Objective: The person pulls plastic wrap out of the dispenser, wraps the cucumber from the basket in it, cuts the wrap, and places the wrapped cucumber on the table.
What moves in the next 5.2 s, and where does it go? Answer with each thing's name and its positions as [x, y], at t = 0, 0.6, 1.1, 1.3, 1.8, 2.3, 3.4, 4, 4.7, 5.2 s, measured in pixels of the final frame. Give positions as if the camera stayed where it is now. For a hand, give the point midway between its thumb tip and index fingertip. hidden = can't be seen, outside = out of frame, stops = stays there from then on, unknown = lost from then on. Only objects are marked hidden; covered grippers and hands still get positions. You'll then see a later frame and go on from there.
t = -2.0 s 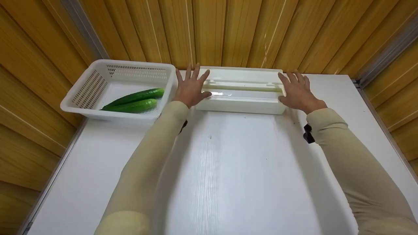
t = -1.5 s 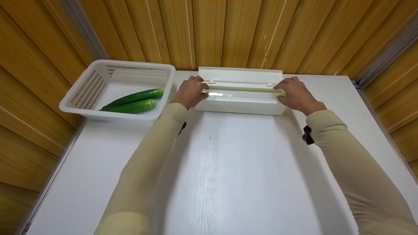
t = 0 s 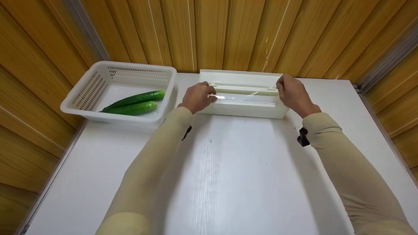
left hand: [220, 99] [220, 100] [218, 98] [218, 99] [221, 100] [230, 100] [218, 98] [215, 98] [213, 99] [211, 97]
right hand: [281, 87] [282, 86] [279, 94] [279, 91] [279, 85] [279, 85] [280, 96] stops

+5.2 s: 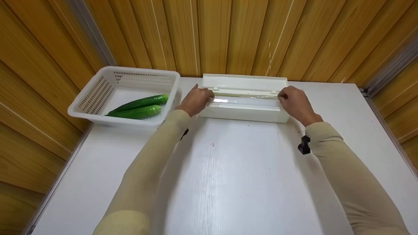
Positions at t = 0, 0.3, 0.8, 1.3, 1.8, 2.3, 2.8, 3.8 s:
clear plastic wrap sheet: [246, 99] [245, 98] [245, 98] [245, 98] [246, 95] [247, 94] [247, 92] [249, 87]
left hand: [214, 101] [213, 102] [216, 101] [213, 98] [213, 95] [214, 91] [211, 88] [210, 76]
right hand: [283, 100] [284, 100] [282, 102] [283, 101] [286, 95] [287, 91] [290, 87] [300, 76]

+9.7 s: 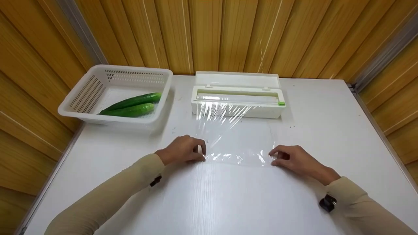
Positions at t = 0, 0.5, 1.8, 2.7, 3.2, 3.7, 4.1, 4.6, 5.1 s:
green cucumber: [128, 112] [128, 112] [128, 112] [127, 112] [127, 112] [129, 111] [127, 101] [126, 95] [158, 100]
left hand: [208, 160] [208, 160] [167, 102] [140, 108] [139, 113] [142, 113] [142, 101] [155, 94] [187, 101]

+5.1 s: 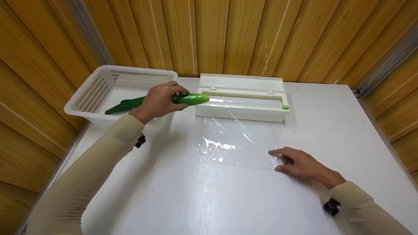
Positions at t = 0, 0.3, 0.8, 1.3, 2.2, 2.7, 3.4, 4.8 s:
clear plastic wrap sheet: [238, 140] [238, 140] [238, 140] [238, 140] [238, 140] [238, 140] [243, 134] [242, 132]
green cucumber: [166, 101] [186, 112] [210, 128] [229, 140] [239, 150] stops
left hand: [191, 103] [209, 115] [234, 132] [251, 145] [260, 155] stops
right hand: [276, 164] [276, 164] [276, 164] [275, 164] [278, 163] [277, 163] [282, 173] [277, 152]

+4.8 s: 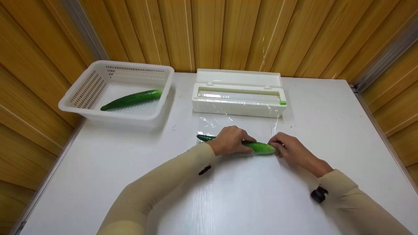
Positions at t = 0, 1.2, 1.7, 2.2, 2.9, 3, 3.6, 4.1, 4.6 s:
left hand: [258, 149] [258, 148] [258, 149] [255, 146] [203, 159] [202, 157] [201, 150] [200, 149] [206, 146]

